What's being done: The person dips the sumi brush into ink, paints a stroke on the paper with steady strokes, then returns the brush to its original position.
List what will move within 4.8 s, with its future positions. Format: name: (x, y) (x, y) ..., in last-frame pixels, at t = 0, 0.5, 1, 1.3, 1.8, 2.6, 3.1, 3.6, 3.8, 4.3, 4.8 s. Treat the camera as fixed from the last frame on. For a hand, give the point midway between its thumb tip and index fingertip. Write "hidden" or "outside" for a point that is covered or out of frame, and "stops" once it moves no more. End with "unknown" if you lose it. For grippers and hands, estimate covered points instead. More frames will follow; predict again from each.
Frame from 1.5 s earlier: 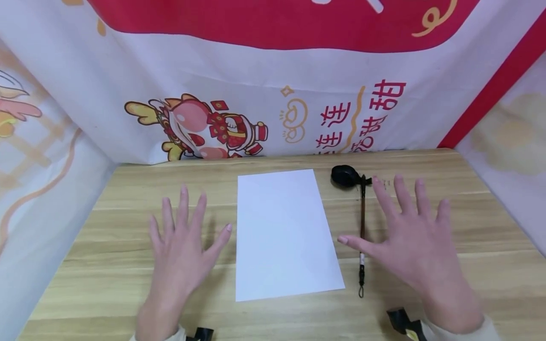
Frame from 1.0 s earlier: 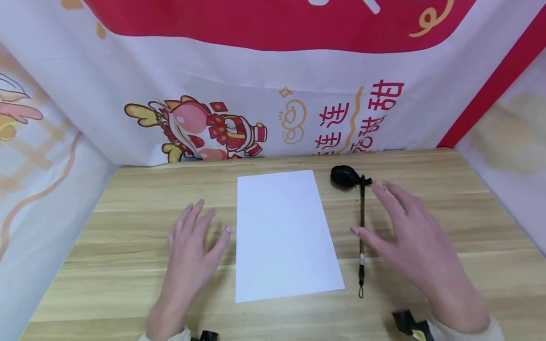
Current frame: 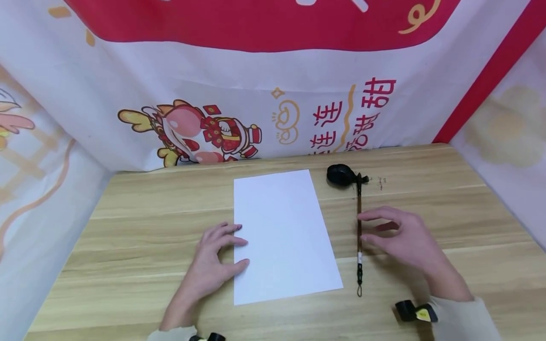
brown-handled sumi ink brush: (359, 228) (359, 228) (359, 228) (357, 228) (359, 226) (360, 214) (368, 166) (365, 142) (368, 140) (365, 135) (361, 134)
right hand: (355, 228) (351, 233) (351, 239) (350, 240) (353, 240) (357, 216) (362, 161) (364, 131) (364, 132) (360, 125) (359, 120)

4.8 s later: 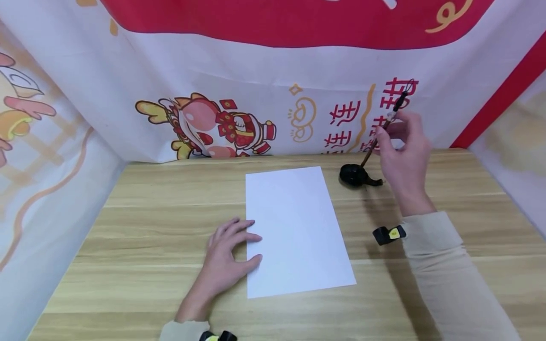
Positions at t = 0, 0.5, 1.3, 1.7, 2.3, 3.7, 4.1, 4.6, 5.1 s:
brown-handled sumi ink brush: (381, 135) (379, 136) (380, 135) (386, 132) (387, 134) (396, 133) (388, 136) stops
right hand: (378, 120) (375, 122) (375, 127) (383, 120) (387, 122) (397, 116) (388, 120) stops

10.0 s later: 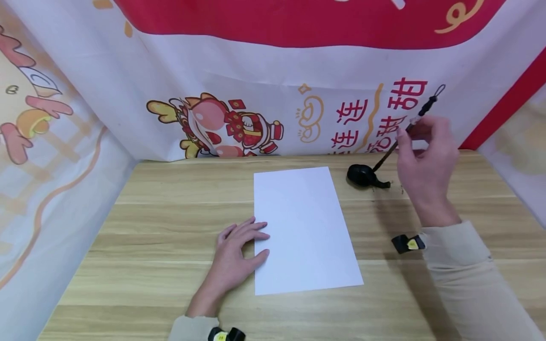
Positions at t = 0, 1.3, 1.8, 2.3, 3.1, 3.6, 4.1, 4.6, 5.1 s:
brown-handled sumi ink brush: (403, 136) (345, 180) (311, 181) (301, 185) (299, 186) (301, 185) (298, 185) (297, 186) (295, 190)
right hand: (401, 121) (354, 167) (315, 173) (303, 179) (300, 180) (303, 179) (300, 179) (298, 180) (295, 182)

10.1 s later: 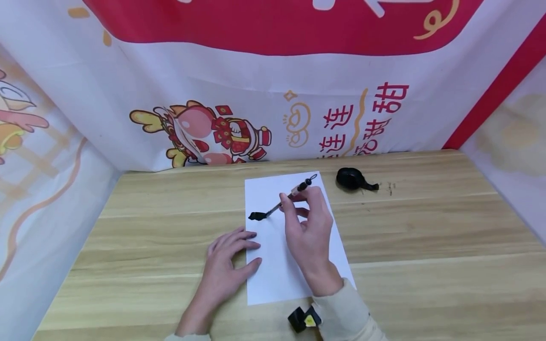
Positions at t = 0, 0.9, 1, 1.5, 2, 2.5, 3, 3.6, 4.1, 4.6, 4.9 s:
brown-handled sumi ink brush: (285, 201) (296, 197) (297, 197) (301, 196) (305, 195) (309, 194) (314, 193) (318, 191) (321, 191) (325, 190) (326, 191)
right hand: (282, 195) (294, 190) (295, 191) (299, 189) (303, 188) (309, 187) (313, 185) (318, 184) (321, 183) (325, 182) (327, 182)

